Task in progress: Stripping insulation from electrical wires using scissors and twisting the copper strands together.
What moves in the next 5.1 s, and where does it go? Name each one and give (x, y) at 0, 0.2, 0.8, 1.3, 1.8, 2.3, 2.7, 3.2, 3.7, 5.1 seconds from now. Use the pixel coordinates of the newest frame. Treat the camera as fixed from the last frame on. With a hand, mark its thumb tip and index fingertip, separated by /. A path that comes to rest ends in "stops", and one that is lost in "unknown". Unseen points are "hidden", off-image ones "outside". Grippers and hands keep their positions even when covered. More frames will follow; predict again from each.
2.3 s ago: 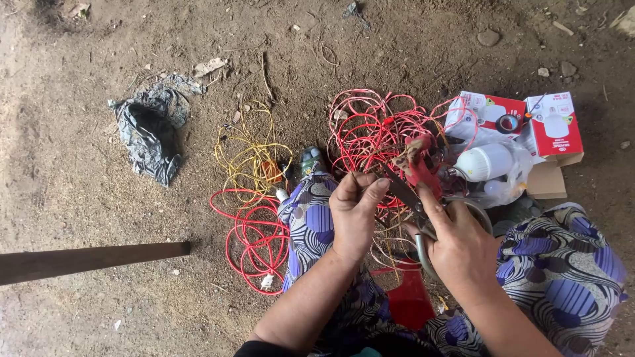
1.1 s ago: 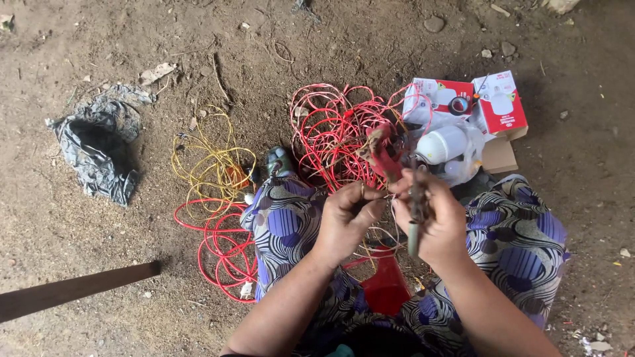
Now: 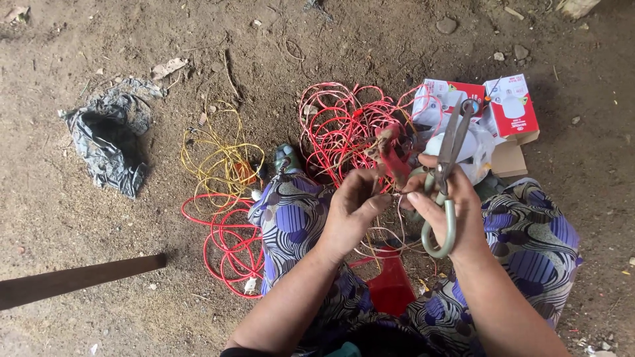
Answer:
large metal scissors with grey-green handles: (443, 178) (454, 177) (449, 177) (451, 181) (439, 196) (412, 200) (449, 183) (400, 199) (384, 198) (386, 201)
thin pale pink-beige electrical wire: (398, 200) (401, 199) (403, 199) (403, 203) (405, 200) (400, 210) (404, 199) (358, 205) (344, 208) (347, 208)
left hand: (385, 199)/(385, 186) (387, 196)/(372, 177) (391, 202)/(393, 205) (398, 215)/(401, 213) (394, 209)/(396, 206) (391, 208)/(390, 203) (396, 209)/(396, 207) (343, 178)/(343, 175) (335, 178)/(337, 171) (347, 184)/(339, 176)
right hand: (411, 193)/(420, 159) (422, 186)/(437, 151) (418, 185)/(435, 152) (418, 192)/(431, 154) (419, 192)/(438, 145) (407, 200)/(419, 153) (419, 192)/(441, 150) (397, 213)/(406, 168) (395, 217)/(377, 182) (386, 217)/(380, 182)

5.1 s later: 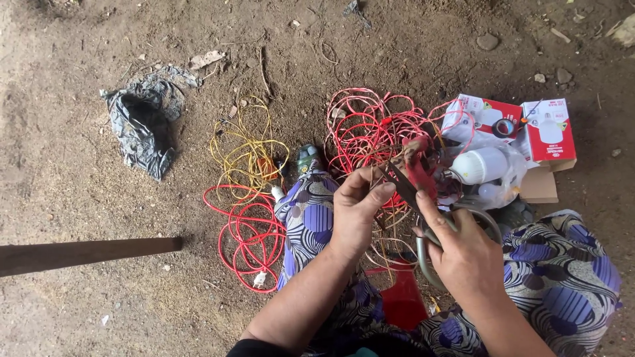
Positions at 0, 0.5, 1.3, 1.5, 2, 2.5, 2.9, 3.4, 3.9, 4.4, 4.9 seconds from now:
large metal scissors with grey-green handles: (425, 213) (423, 214) (425, 215) (425, 214) (445, 219) (459, 210) (440, 203) (435, 197) (463, 175) (481, 184) (503, 195)
thin pale pink-beige electrical wire: (386, 214) (387, 216) (393, 217) (397, 218) (394, 219) (419, 208) (411, 206) (412, 204) (415, 202) (430, 211) (446, 219)
left hand: (389, 191)/(382, 181) (388, 188)/(382, 187) (392, 180)/(387, 186) (390, 178)/(384, 183) (382, 185)/(391, 177) (403, 203)/(410, 203) (408, 212)/(412, 207) (406, 208)/(412, 207) (398, 202)/(411, 197) (417, 217)/(421, 214) (438, 215)/(446, 228)
right hand: (421, 229)/(422, 193) (424, 229)/(419, 192) (418, 229)/(413, 188) (426, 220)/(414, 181) (425, 233)/(444, 186) (435, 213)/(453, 176) (427, 203)/(434, 172) (431, 196)/(443, 161) (433, 191)/(448, 151) (443, 202)/(462, 163) (465, 215)/(481, 168)

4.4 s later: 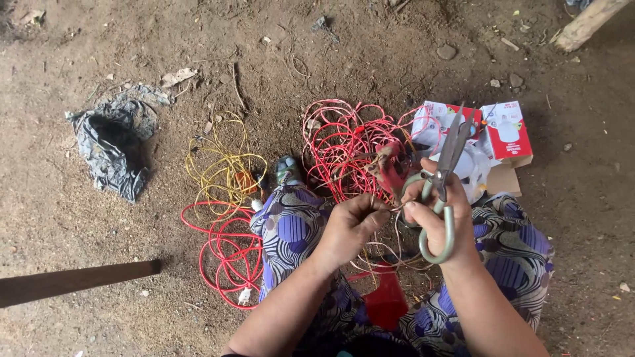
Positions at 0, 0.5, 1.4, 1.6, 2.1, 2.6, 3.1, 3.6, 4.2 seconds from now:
large metal scissors with grey-green handles: (440, 184) (460, 193) (409, 201) (406, 196) (395, 203) (396, 207) (415, 196) (403, 207) (397, 211)
thin pale pink-beige electrical wire: (398, 213) (413, 219) (375, 194) (375, 194) (368, 196) (373, 195) (386, 201) (375, 202) (377, 206)
left hand: (387, 219)/(390, 217) (406, 216)/(414, 228) (359, 191)/(368, 177) (361, 193)/(366, 181) (357, 192)/(362, 185) (361, 192)/(366, 185) (369, 196)/(375, 182) (360, 195)/(367, 177) (359, 198)/(372, 183)
right hand: (408, 204)/(422, 166) (429, 214)/(439, 170) (402, 219)/(403, 190) (405, 211)/(403, 184) (381, 229)/(395, 187) (384, 227)/(395, 183) (398, 207)/(416, 161) (390, 224)/(399, 183) (383, 229)/(394, 183)

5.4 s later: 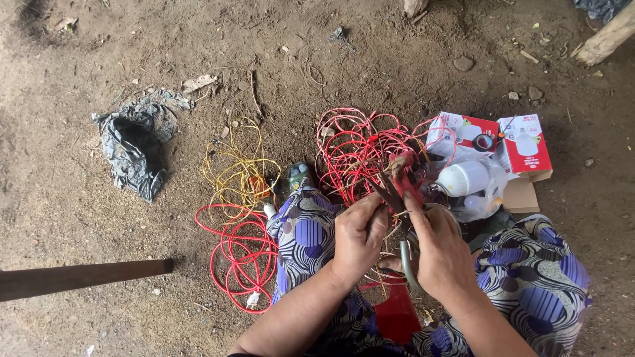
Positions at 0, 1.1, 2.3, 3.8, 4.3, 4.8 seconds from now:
large metal scissors with grey-green handles: (404, 220) (406, 227) (408, 224) (417, 222) (415, 221) (411, 222)
thin pale pink-beige electrical wire: (393, 220) (397, 221) (401, 226) (392, 229) (386, 229) (377, 232)
left hand: (382, 211)/(387, 190) (386, 214)/(391, 193) (387, 214)/(396, 196) (377, 207)/(383, 184) (380, 209)/(385, 182) (359, 193)/(364, 179)
right hand: (381, 262)/(409, 192) (411, 242)/(411, 198) (388, 260)/(414, 192) (393, 249)/(420, 187) stops

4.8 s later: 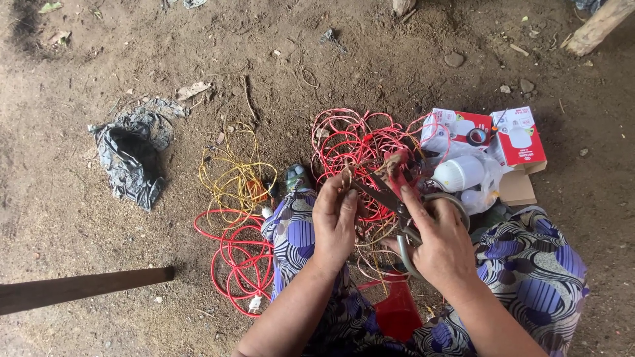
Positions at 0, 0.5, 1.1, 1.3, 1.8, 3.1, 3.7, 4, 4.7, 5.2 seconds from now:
large metal scissors with grey-green handles: (404, 218) (403, 218) (402, 217) (404, 219) (403, 221) (416, 217) (409, 220) (412, 220) (439, 202) (442, 201)
thin pale pink-beige electrical wire: (369, 230) (369, 230) (368, 230) (371, 230) (374, 232) (376, 229) (374, 230) (379, 228) (398, 216) (401, 216)
left hand: (350, 192)/(354, 178) (355, 194)/(356, 184) (354, 194)/(357, 191) (357, 194)/(360, 193) (360, 197)/(364, 197) (362, 201)/(370, 194) (362, 198)/(369, 198) (367, 200)/(374, 197) (398, 220)/(395, 225) (396, 219)/(401, 224)
right hand: (385, 244)/(405, 184) (385, 241)/(405, 184) (384, 237)/(401, 184) (385, 235)/(402, 182) (388, 237)/(399, 185) (393, 231)/(417, 175) (395, 234)/(411, 180) (398, 227)/(404, 193) (405, 211)/(414, 189) (410, 213)/(418, 183)

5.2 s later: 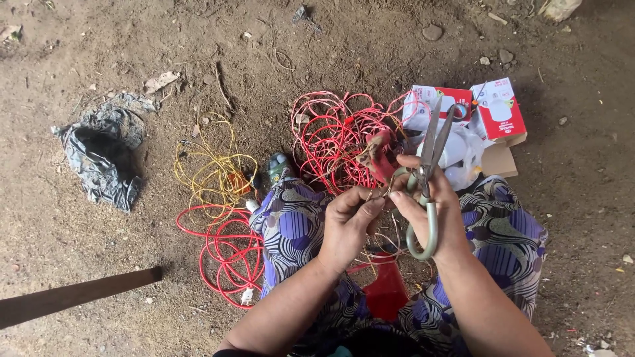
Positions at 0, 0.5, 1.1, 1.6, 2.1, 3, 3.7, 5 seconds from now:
large metal scissors with grey-green handles: (425, 180) (421, 183) (418, 183) (408, 188) (409, 189) (381, 198) (385, 197) (397, 213)
thin pale pink-beige electrical wire: (384, 198) (390, 203) (390, 202) (390, 206) (368, 212) (355, 215) (363, 217) (364, 217)
left hand: (378, 202)/(384, 207) (380, 201)/(386, 207) (384, 204)/(391, 182) (382, 209)/(387, 206) (359, 184)/(365, 179) (340, 175)/(345, 166) (350, 180)/(352, 173) (351, 184)/(360, 176)
right hand: (393, 195)/(400, 163) (395, 194)/(403, 162) (395, 195)/(405, 162) (394, 201)/(402, 171) (373, 211)/(404, 158) (362, 221)/(380, 164) (370, 213)/(380, 162) (382, 224)/(383, 196)

